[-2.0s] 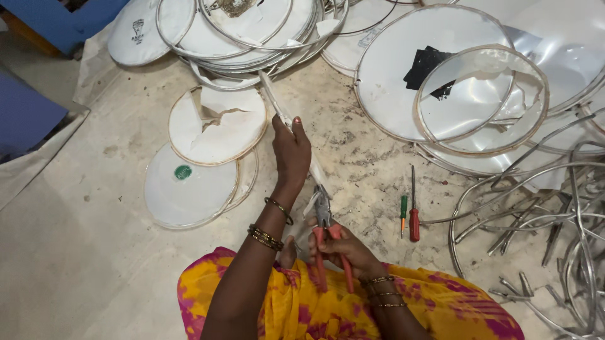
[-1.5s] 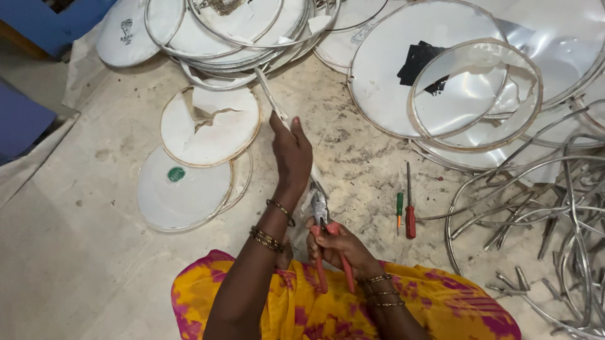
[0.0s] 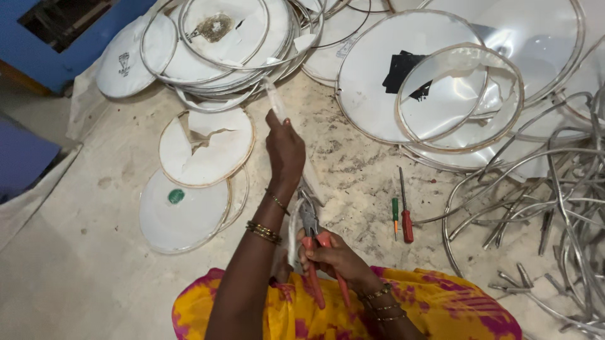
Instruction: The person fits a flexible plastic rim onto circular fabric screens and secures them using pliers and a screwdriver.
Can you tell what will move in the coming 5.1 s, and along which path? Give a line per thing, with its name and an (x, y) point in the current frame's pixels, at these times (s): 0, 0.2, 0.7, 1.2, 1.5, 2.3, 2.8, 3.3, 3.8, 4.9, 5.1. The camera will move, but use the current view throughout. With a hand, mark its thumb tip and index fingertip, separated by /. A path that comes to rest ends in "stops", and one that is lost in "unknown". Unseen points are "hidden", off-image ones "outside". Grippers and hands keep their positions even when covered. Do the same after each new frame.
round translucent white screen: (294, 142) (294, 131) (282, 132) (293, 143) (293, 127) (289, 124) (299, 131) (288, 125) (302, 170) outside outside
flexible silver rim strip: (294, 225) (301, 248) (289, 255) (270, 273) (297, 261) (283, 269) (315, 280) (324, 272) (477, 220) (452, 177) (389, 189)
red-handled pliers: (315, 240) (317, 248) (306, 249) (311, 244) (318, 237) (307, 237) (324, 225) (317, 235) (363, 230) (341, 267) (312, 287)
left hand: (288, 121)/(276, 110) (281, 98)/(271, 88) (272, 122)/(254, 109) (287, 128)/(266, 109) (284, 95)/(274, 86) (286, 113)/(280, 105) (293, 106)/(285, 104) (265, 87)/(246, 80) (297, 168)/(282, 161) outside outside
right hand: (308, 252)/(307, 248) (312, 266)/(310, 259) (305, 274)/(301, 264) (305, 251)/(298, 242) (309, 245)/(305, 240) (301, 249)/(293, 234) (312, 232)/(308, 228) (309, 248)/(301, 233) (348, 239)/(346, 224) (360, 296)/(335, 245) (327, 313)/(326, 290)

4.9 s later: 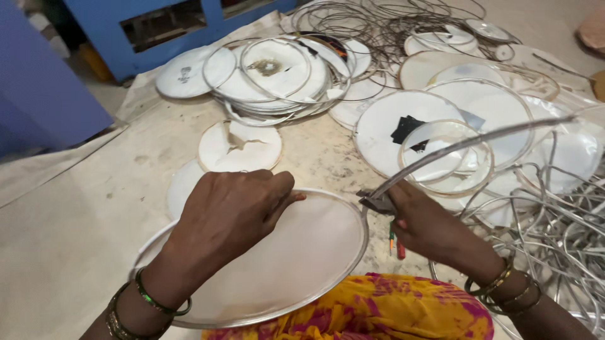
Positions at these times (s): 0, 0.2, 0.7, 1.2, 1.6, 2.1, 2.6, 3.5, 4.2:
round translucent white screen: (253, 260) (223, 290) (201, 305) (142, 305) (168, 309) (213, 228) (285, 148) (282, 174) (296, 180)
flexible silver rim strip: (458, 145) (423, 154) (426, 250) (391, 223) (364, 203) (430, 163) (403, 192) (357, 176) (342, 172)
red-handled pliers: (386, 204) (363, 220) (367, 286) (363, 253) (359, 228) (401, 191) (356, 192) (358, 213) (358, 197)
left hand: (299, 199)/(268, 201) (270, 225)/(245, 223) (294, 284)/(280, 287) (241, 275)/(235, 279) (230, 246)/(201, 241) (292, 168)/(248, 158) (310, 148)/(297, 136) (308, 161)/(292, 160) (330, 196)/(317, 180)
right hand: (397, 221)/(383, 191) (370, 238)/(370, 224) (369, 269)/(369, 256) (372, 259)/(369, 247) (357, 242)/(359, 229) (388, 208)/(406, 198) (346, 193)/(360, 195) (343, 201)/(346, 201) (366, 203)/(356, 196)

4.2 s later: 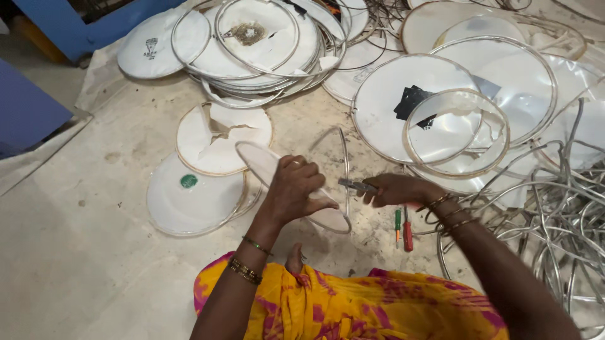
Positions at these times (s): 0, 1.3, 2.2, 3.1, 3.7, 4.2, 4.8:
round translucent white screen: (292, 187) (295, 180) (289, 177) (294, 177) (285, 178) (285, 186) (316, 181)
flexible silver rim strip: (345, 165) (487, 214) (601, 261) hidden hidden hidden hidden
red-handled pliers: (364, 188) (565, 239) (538, 230) (382, 249) (358, 262) stops
green and orange screwdriver: (397, 226) (397, 226) (397, 226) (397, 226) (395, 238) (386, 199) (350, 224)
left hand: (334, 205)/(317, 187) (317, 167)/(295, 167) (297, 150)/(281, 157) (309, 152)/(292, 158) (290, 155)/(279, 157) (277, 153)/(269, 159) (317, 171)/(300, 159)
right hand: (375, 202)/(362, 192) (597, 243)/(586, 231) (547, 230)/(531, 225) (370, 233)/(369, 234) (400, 231)/(402, 226) (388, 207)/(391, 205) (345, 227)/(345, 207)

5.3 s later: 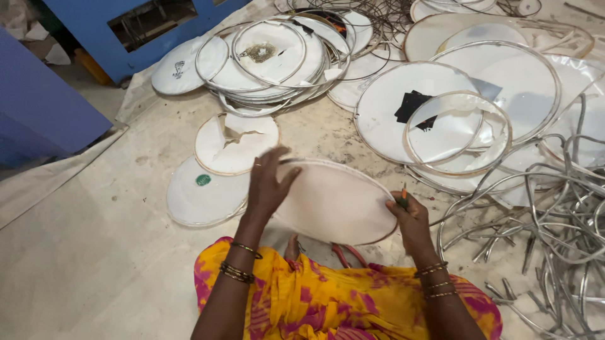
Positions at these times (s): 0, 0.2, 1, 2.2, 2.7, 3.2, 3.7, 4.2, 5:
round translucent white screen: (328, 201) (333, 211) (324, 242) (309, 220) (291, 203) (293, 202) (303, 199) (297, 192) (292, 201)
green and orange screwdriver: (403, 198) (407, 205) (361, 227) (329, 194) (313, 171) (319, 174) (333, 161) (320, 154) (320, 166)
left hand: (298, 168)/(287, 151) (310, 181)/(308, 171) (308, 235)/(314, 223) (306, 217)/(309, 208) (301, 181)/(302, 177) (304, 181)/(302, 162) (307, 175)/(294, 177) (297, 163)/(285, 167) (294, 175)/(281, 179)
right hand: (388, 204)/(386, 198) (394, 213)/(391, 200) (377, 246)/(372, 237) (354, 218)/(345, 205) (332, 192)/(328, 180) (334, 193)/(333, 182) (345, 177)/(343, 167) (330, 172)/(331, 162) (334, 180)/(331, 169)

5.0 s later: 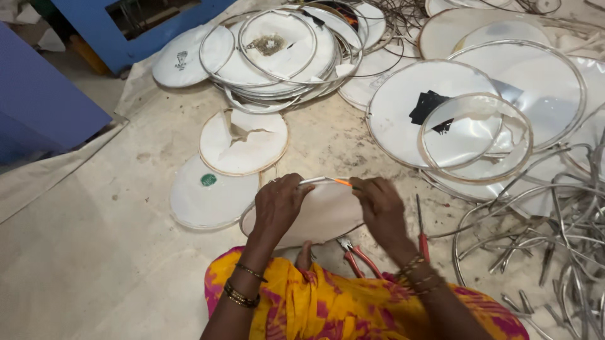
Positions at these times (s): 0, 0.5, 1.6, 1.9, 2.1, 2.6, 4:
round translucent white screen: (310, 213) (322, 234) (320, 215) (315, 214) (314, 211) (314, 212) (322, 225)
green and orange screwdriver: (348, 184) (351, 212) (357, 183) (353, 189) (349, 191) (338, 198) (352, 200)
left hand: (313, 186)/(298, 190) (317, 225)/(303, 224) (325, 191)/(310, 190) (323, 186)/(308, 189) (320, 182)/(307, 185) (321, 185)/(303, 189) (319, 217)/(312, 216)
right hand: (356, 193)/(353, 182) (358, 212)/(349, 210) (358, 190)/(359, 183) (354, 189)/(356, 186) (350, 194)/(352, 191) (335, 204)/(338, 196) (354, 202)/(351, 200)

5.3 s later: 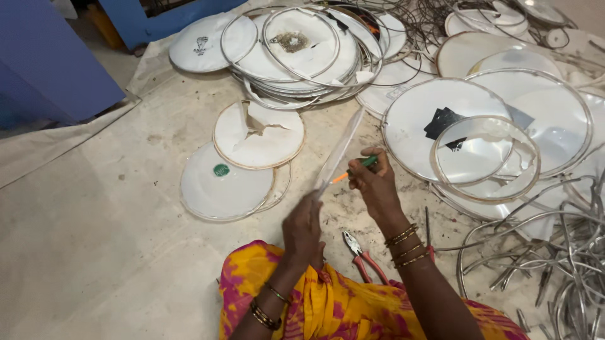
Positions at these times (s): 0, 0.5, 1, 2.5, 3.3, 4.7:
round translucent white screen: (333, 166) (330, 185) (335, 185) (329, 182) (334, 190) (327, 191)
green and orange screwdriver: (353, 170) (351, 188) (358, 199) (349, 201) (347, 209) (389, 217)
left hand: (318, 203)/(318, 192) (347, 150)/(327, 131) (362, 147)/(353, 123) (347, 142)/(335, 116) (344, 141)/(331, 119) (338, 141)/(337, 124)
right hand: (352, 164)/(360, 155) (345, 185)/(349, 164) (358, 189)/(356, 181) (349, 187)/(358, 183) (354, 179)/(352, 188) (388, 198)/(394, 203)

